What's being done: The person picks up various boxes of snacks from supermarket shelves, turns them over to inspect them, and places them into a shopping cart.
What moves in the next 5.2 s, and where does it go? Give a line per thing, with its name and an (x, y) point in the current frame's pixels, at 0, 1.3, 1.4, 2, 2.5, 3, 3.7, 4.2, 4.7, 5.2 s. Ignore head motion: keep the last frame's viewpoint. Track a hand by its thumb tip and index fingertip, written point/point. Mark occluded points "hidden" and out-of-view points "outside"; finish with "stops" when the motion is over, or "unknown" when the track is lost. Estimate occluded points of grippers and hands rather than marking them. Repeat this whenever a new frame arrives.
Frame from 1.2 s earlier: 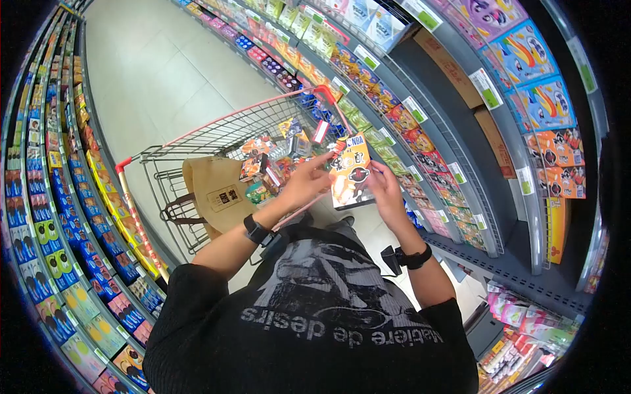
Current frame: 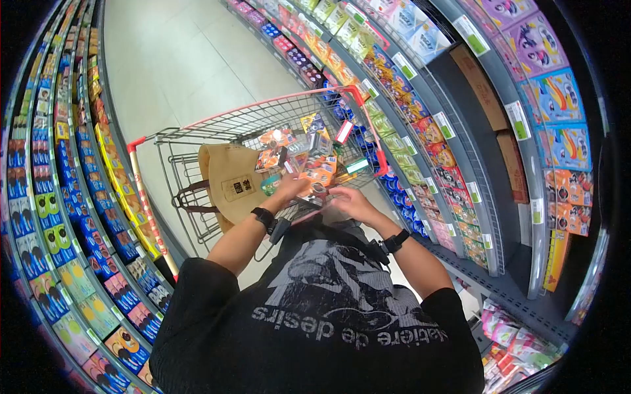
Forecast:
orange and black NBA snack box: (317, 177) hidden hidden hidden hidden hidden (335, 172) stops
orange and black NBA snack box: (571, 218) (571, 218) (571, 218) (564, 237) (545, 281) (470, 205) (366, 168) (339, 168) (326, 181) (317, 161)
left hand: (308, 181)/(309, 181) (526, 238)/(545, 227) (539, 244)/(559, 233) (546, 249)/(567, 234) (543, 264)/(558, 263) (460, 208)/(463, 183) (363, 184)/(354, 163) (337, 179)/(332, 161) (335, 182)/(333, 180) (321, 172)/(312, 161)
right hand: (332, 203)/(329, 192) (546, 255)/(559, 247) (558, 251)/(572, 246) (560, 248)/(571, 246) (544, 292)/(556, 287) (486, 227)/(486, 210) (367, 195)/(378, 170) (341, 184)/(342, 174) (337, 203)/(337, 188) (380, 210)/(376, 203)

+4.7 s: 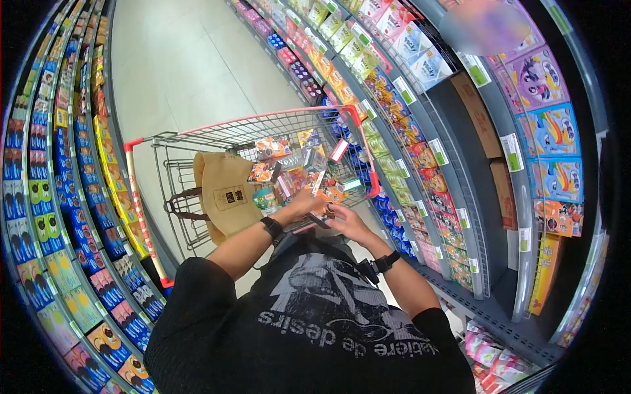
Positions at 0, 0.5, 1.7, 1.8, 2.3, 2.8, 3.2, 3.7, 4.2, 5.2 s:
orange and black NBA snack box: (317, 199) (310, 179) hidden hidden hidden hidden (307, 181) (307, 181) hidden hidden
orange and black NBA snack box: (559, 218) (559, 218) (564, 212) (563, 214) (536, 300) (484, 253) (404, 230) (370, 202) (310, 198) (279, 172)
left hand: (326, 201)/(325, 199) (313, 190)/(306, 178) (537, 271)/(562, 257) (538, 268)/(565, 252) (535, 288)/(554, 286) (471, 266)/(489, 223) (393, 211)/(397, 205) (362, 209)/(363, 193) (306, 202)/(306, 186) (284, 180)/(284, 181)
right hand: (327, 222)/(328, 207) (369, 232)/(365, 224) (558, 241)/(565, 229) (556, 243)/(562, 233) (537, 307)/(550, 305) (488, 275)/(496, 260) (428, 247)/(419, 235) (371, 221)/(383, 196) (319, 206)/(318, 198) (398, 199)/(400, 188)

